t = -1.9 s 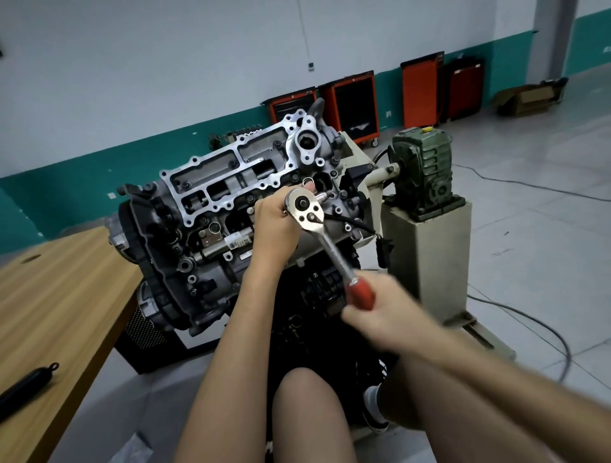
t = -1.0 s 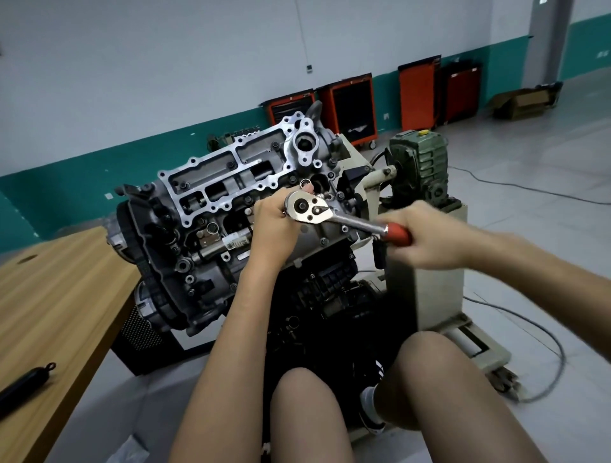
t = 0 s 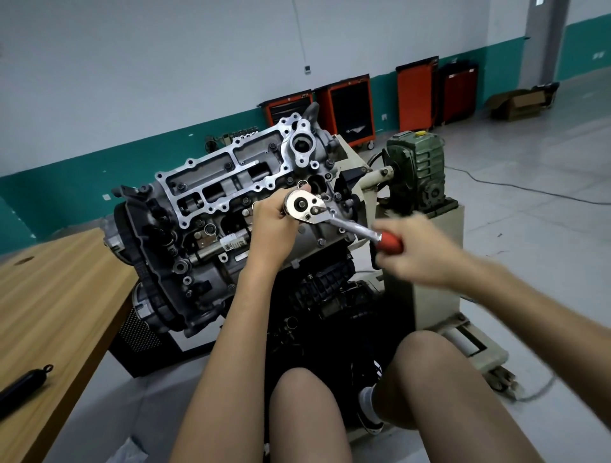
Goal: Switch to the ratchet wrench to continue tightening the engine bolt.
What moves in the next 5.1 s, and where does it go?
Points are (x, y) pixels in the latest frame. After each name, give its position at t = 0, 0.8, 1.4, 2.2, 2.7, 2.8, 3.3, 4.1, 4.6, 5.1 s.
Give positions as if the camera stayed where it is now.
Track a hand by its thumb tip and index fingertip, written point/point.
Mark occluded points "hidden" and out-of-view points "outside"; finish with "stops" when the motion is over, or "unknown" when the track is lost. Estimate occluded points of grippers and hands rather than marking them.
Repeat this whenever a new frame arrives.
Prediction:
ratchet wrench with red handle: (353, 227) (356, 234) (356, 207) (362, 205) (314, 265) (344, 240) (312, 266) (308, 268) (352, 219) (330, 257)
left hand: (308, 190)/(303, 203) (305, 192)/(311, 209) (300, 199)/(302, 216) (299, 201)/(304, 214) (306, 188)/(290, 219) (303, 189)/(294, 219) (307, 189)/(300, 217) (306, 187)/(298, 219) (301, 200)/(311, 208) (309, 189)/(309, 214)
right hand: (382, 257)/(387, 255) (378, 267)/(384, 266) (393, 219)/(396, 219) (396, 221)/(401, 218) (302, 320)/(333, 325) (352, 280)/(379, 285) (291, 317)/(318, 326) (288, 322)/(312, 329) (379, 238)/(394, 241) (337, 297)/(355, 297)

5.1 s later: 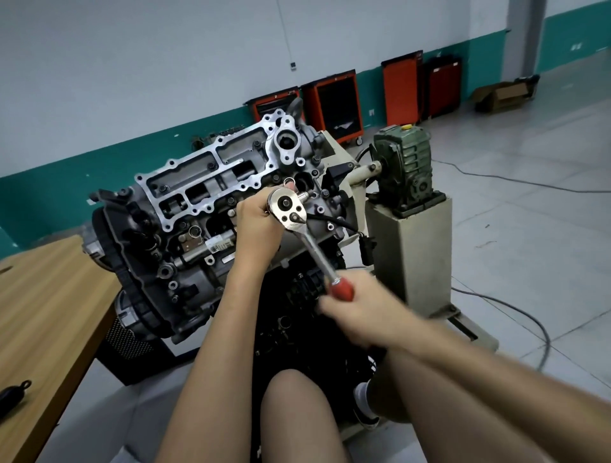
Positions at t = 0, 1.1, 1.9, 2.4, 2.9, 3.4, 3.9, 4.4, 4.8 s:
ratchet wrench with red handle: (318, 255) (334, 224) (335, 224) (324, 249) (292, 269) (348, 209) (308, 261) (307, 264) (347, 225)
left hand: (294, 186)/(295, 212) (289, 186)/(294, 215) (288, 192)/(291, 215) (291, 187)/(292, 215) (288, 183)/(289, 218) (290, 191)/(297, 212) (289, 186)/(280, 216) (292, 185)/(289, 219) (286, 199)/(293, 215)
right hand: (326, 296)/(344, 295) (362, 254)/(376, 254) (361, 252)/(372, 252) (345, 282)/(361, 280) (276, 327)/(295, 332) (374, 237)/(382, 236) (313, 315)/(331, 314) (293, 321)/(311, 323) (370, 250)/(381, 250)

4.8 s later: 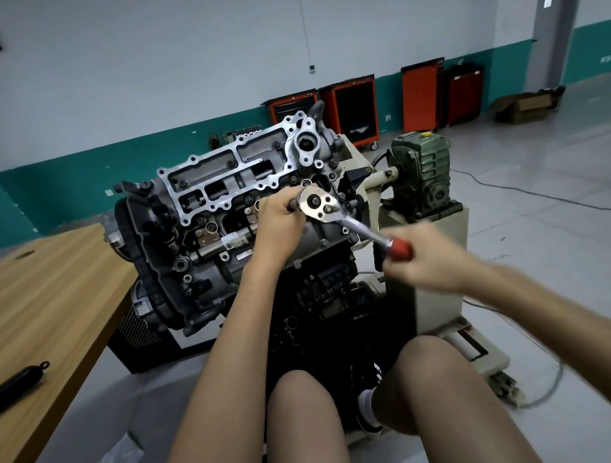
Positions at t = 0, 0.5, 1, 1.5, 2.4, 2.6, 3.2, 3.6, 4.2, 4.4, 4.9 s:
ratchet wrench with red handle: (364, 230) (305, 270) (352, 246) (366, 218) (363, 212) (335, 259) (355, 221) (304, 272) (327, 265) (296, 273) (348, 246)
left hand: (304, 201)/(310, 217) (310, 190)/(304, 206) (308, 190)/(313, 213) (305, 197)/(322, 212) (307, 192)/(314, 212) (308, 190)/(306, 214) (309, 185)/(313, 218) (307, 184)/(305, 218) stops
right hand: (386, 256)/(398, 257) (282, 331)/(300, 336) (352, 296)/(369, 295) (393, 245)/(402, 246) (393, 239)/(401, 240) (327, 309)/(345, 312) (383, 254)/(392, 254) (294, 332)/(313, 333) (315, 322)/(331, 324) (281, 336)/(297, 340) (366, 286)/(380, 284)

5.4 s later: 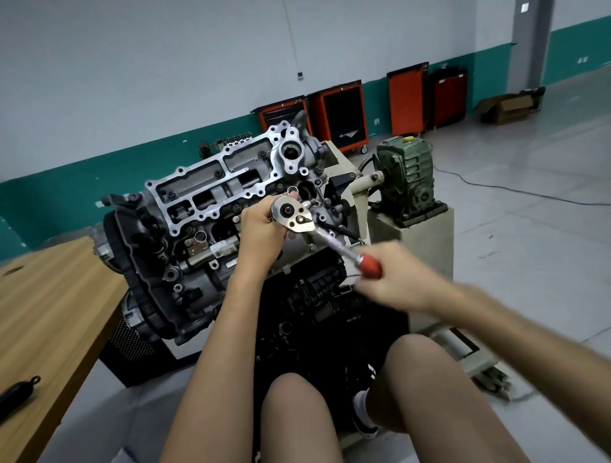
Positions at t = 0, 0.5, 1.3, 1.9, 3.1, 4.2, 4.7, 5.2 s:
ratchet wrench with red handle: (335, 244) (286, 275) (297, 272) (309, 267) (343, 211) (320, 262) (348, 213) (302, 270)
left hand: (293, 197)/(299, 218) (293, 192)/(283, 225) (294, 197)/(293, 218) stops
right hand: (360, 273)/(372, 272) (269, 337)/(283, 339) (284, 329)/(301, 333) (305, 322)/(326, 323) (380, 224)/(376, 226) (320, 313)/(330, 313) (380, 231)/(383, 230) (307, 321)/(322, 323)

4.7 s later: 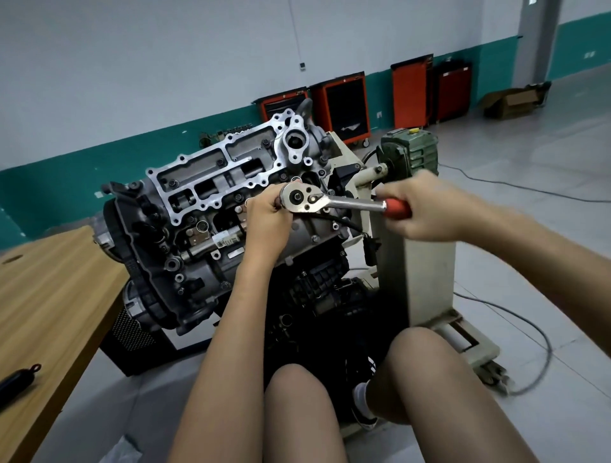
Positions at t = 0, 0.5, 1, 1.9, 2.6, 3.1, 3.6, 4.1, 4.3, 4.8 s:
ratchet wrench with red handle: (354, 203) (307, 261) (337, 240) (304, 261) (317, 256) (349, 212) (308, 263) (340, 237) (301, 265) (346, 216)
left hand: (291, 193)/(300, 210) (298, 189)/(298, 208) (295, 183)/(304, 210) (295, 184)/(293, 214) (296, 186)/(299, 214) (297, 185)/(302, 214) (294, 184)/(288, 217) (296, 182)/(294, 214) (295, 183)/(296, 213) (295, 183)/(304, 211)
right hand: (387, 222)/(390, 220) (311, 313)/(327, 314) (353, 281)/(365, 280) (295, 320)/(312, 322) (316, 310)/(336, 312) (379, 234)/(387, 230) (306, 313)/(320, 316) (354, 276)/(366, 274) (290, 323)/(304, 326) (380, 236)/(386, 234)

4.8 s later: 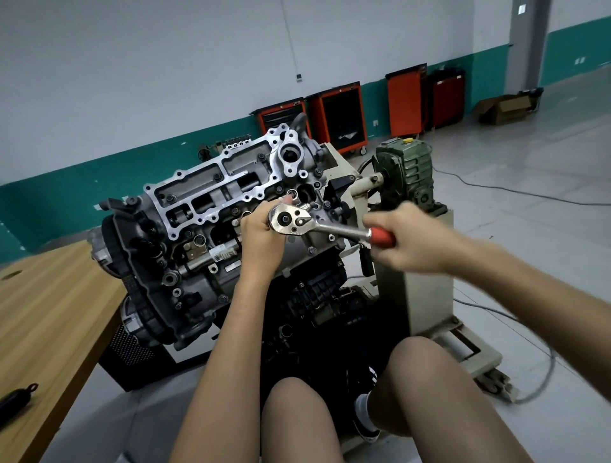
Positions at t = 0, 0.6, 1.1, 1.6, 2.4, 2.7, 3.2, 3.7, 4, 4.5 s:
ratchet wrench with red handle: (340, 229) (343, 234) (291, 278) (341, 237) (336, 239) (289, 279) (338, 231) (322, 260) (340, 230) (325, 261)
left hand: (290, 197)/(298, 225) (288, 206)/(294, 216) (291, 202)/(286, 215) (285, 206)/(288, 220) (285, 205)/(286, 226) (289, 204)/(275, 210) (282, 208)/(282, 222) (286, 201)/(291, 227) stops
right hand: (375, 248)/(379, 246) (370, 263)/(376, 263) (284, 335)/(300, 339) (367, 267)/(375, 266) (364, 270)/(373, 268) (279, 340)/(292, 342) (370, 251)/(375, 250) (344, 296)/(357, 295) (375, 251)/(381, 249) (344, 297)/(357, 297)

